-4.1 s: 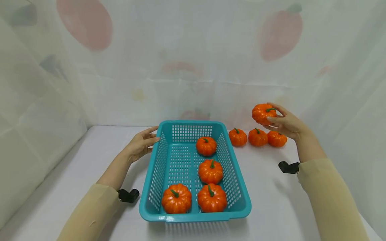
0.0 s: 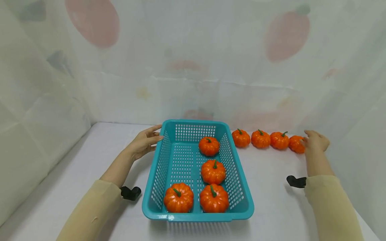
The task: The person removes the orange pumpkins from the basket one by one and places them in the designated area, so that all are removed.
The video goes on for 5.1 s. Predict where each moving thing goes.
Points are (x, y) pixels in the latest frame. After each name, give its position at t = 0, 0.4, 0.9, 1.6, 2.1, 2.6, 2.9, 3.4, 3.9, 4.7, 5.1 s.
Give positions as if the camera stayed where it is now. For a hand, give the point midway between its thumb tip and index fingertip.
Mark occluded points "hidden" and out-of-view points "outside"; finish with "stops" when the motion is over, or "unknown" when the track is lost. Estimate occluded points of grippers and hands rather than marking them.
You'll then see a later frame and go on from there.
orange toy pumpkin: (179, 199) (179, 199) (179, 199) (179, 199) (179, 199) (179, 199) (179, 199) (179, 199) (178, 197) (179, 192) (179, 182)
right hand: (303, 131) (280, 121) (253, 122) (219, 135) (197, 151) (178, 168) (174, 175) (173, 187) (175, 196) (175, 190) (175, 181)

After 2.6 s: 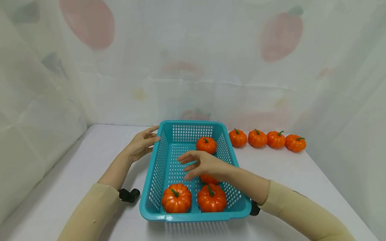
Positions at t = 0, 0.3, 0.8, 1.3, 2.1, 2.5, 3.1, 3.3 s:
orange toy pumpkin: (177, 199) (177, 199) (177, 199) (176, 198) (177, 193) (177, 183) (191, 159) (196, 152)
right hand: (176, 169) (172, 176) (171, 188) (174, 197) (173, 191) (173, 182) (189, 157) (196, 150)

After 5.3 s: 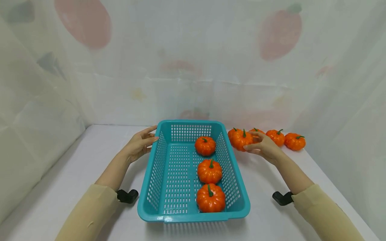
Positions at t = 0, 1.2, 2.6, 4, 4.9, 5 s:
orange toy pumpkin: (242, 140) (242, 154) stops
right hand: (243, 140) (242, 152) (245, 151) (227, 150) (205, 184) (204, 187)

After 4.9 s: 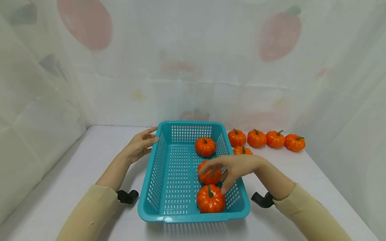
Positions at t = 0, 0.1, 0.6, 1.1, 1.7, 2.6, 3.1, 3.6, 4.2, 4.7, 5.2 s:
orange toy pumpkin: (211, 199) (211, 199) (211, 199) (211, 199) (209, 200) (206, 169) (214, 155) (234, 141) (254, 137) (264, 144) (264, 149)
right hand: (205, 185) (204, 188) (205, 201) (202, 199) (202, 196) (204, 159) (214, 145) (235, 132) (257, 129) (265, 135) (263, 140)

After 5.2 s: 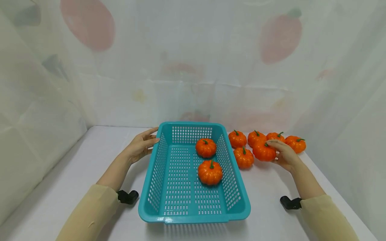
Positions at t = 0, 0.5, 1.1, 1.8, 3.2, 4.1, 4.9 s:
right hand: (263, 142) (261, 145) (261, 147) (264, 142) (245, 131) (210, 147) (195, 165)

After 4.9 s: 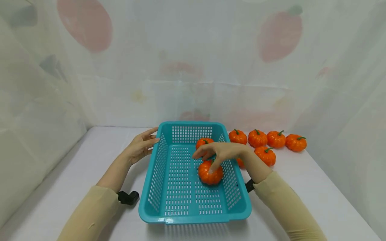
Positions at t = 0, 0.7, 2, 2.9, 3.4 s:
orange toy pumpkin: (210, 173) (208, 176) (201, 151) (212, 134) (232, 128)
right hand: (196, 165) (197, 178) (192, 147) (208, 129) (229, 124)

